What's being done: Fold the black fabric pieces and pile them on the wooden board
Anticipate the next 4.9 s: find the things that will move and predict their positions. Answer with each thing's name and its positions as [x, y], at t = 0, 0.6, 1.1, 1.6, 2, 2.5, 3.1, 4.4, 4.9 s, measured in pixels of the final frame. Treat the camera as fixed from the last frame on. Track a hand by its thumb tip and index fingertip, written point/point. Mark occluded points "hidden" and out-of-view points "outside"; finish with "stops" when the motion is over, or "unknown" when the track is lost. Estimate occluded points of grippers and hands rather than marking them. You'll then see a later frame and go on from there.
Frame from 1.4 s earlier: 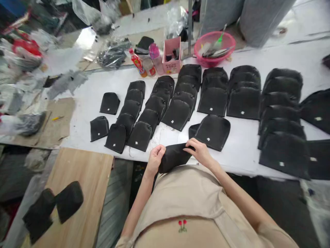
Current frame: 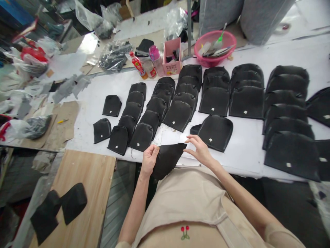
black fabric piece: [168, 159] [168, 161] [174, 158] [176, 158] [173, 160] [176, 156] [179, 156] [157, 144] [132, 158]
left hand: [158, 147]/[157, 154] [159, 148]/[158, 155] [160, 148]/[158, 155] [164, 150]/[162, 153] [158, 148]/[156, 155] [160, 147]/[159, 153] [175, 143]/[170, 151] [158, 149]/[163, 149] [140, 168]/[141, 170]
right hand: [184, 149]/[186, 145] [178, 154]/[181, 151] [184, 148]/[188, 152] [182, 146]/[188, 149] [187, 143]/[188, 146] [191, 136]/[194, 144] [182, 132]/[190, 140] [169, 136]/[172, 141] unknown

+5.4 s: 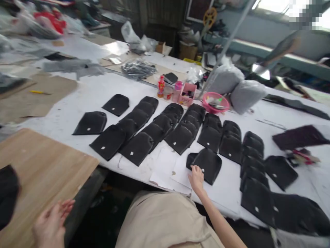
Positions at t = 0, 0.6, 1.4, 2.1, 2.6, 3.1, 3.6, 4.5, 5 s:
black fabric piece with white sticker: [207, 165] [194, 169] [177, 167] [177, 169] [171, 168] [137, 174] [118, 202] outside outside
left hand: [76, 188]/[83, 196] [186, 178]/[183, 175] [175, 167]/[175, 166] [160, 169]/[153, 152] [140, 182]/[136, 185] [71, 214]/[87, 189] outside/[50, 236] outside unknown
right hand: [187, 169]/[189, 167] [190, 178]/[186, 173] [196, 162]/[195, 155] [193, 169]/[192, 166] [177, 167]/[179, 166] [118, 179]/[121, 170] [102, 192]/[105, 184] outside/[21, 235] outside

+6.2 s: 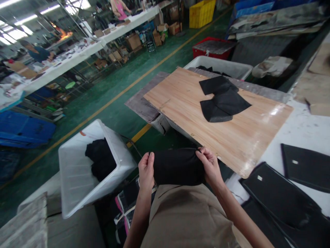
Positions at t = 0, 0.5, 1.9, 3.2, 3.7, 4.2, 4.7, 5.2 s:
black fabric piece with white sticker: [177, 166] [165, 171] [164, 188] [177, 185] [180, 187] stops
left hand: [153, 153]/[153, 160] [141, 163]/[143, 167] [153, 182]/[149, 173] [173, 176]/[174, 181] [177, 177]/[177, 181] stops
right hand: [197, 152]/[201, 158] [185, 156]/[191, 160] [174, 179]/[182, 183] [179, 177]/[178, 175] [178, 176]/[181, 171] [179, 176]/[180, 170] [180, 175]/[180, 169] [182, 176]/[184, 172]

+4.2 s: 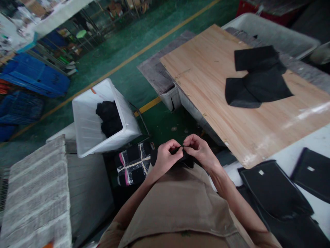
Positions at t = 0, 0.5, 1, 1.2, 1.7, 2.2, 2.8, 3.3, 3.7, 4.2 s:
black fabric piece with white sticker: [183, 157] [184, 157] [184, 157] [185, 156] [182, 157] [182, 157] [177, 154] [173, 150] [178, 150] [179, 150]
left hand: [182, 149]/[180, 152] [182, 149]/[180, 153] [183, 150]/[182, 153] [186, 155]/[183, 154] [184, 152]/[182, 152] [184, 150]/[182, 154] [180, 147]/[176, 152] [168, 139]/[165, 146] [165, 138]/[163, 146] [165, 139]/[164, 146]
right hand: [183, 147]/[185, 143] [184, 148]/[186, 142] [187, 148]/[189, 145] [186, 149]/[190, 147] [188, 154]/[188, 151] [186, 149]/[187, 151] [181, 150]/[181, 150] [183, 148]/[186, 147] [189, 142]/[192, 147] [191, 139]/[194, 147]

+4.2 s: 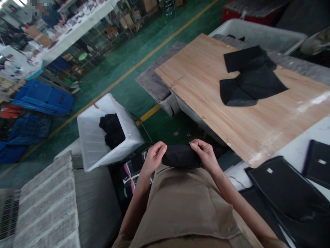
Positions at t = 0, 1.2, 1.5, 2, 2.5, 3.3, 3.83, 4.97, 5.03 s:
black fabric piece with white sticker: [180, 156] [184, 157] [183, 161] [179, 162] [182, 162] [186, 162] stops
left hand: [166, 146]/[165, 153] [178, 152]/[176, 153] [182, 151]/[180, 155] [181, 150]/[179, 155] [180, 152]/[179, 155] [182, 154]/[181, 157] stops
right hand: [191, 144]/[195, 151] [187, 150]/[189, 152] [185, 154]/[187, 155] [185, 156]/[182, 157] [186, 152]/[187, 149] [187, 151]/[187, 149] [185, 160]/[188, 154] [187, 157]/[188, 157] [187, 156]/[188, 156]

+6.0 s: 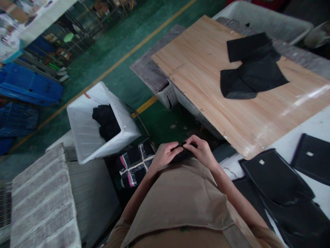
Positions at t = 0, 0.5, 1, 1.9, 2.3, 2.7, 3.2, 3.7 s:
right hand: [184, 144]/[187, 147] [184, 145]/[185, 148] [181, 145]/[184, 148] [181, 146]/[184, 148] [180, 151]/[182, 149] [181, 145]/[185, 148] [184, 150]/[184, 152] [182, 149]/[185, 150]

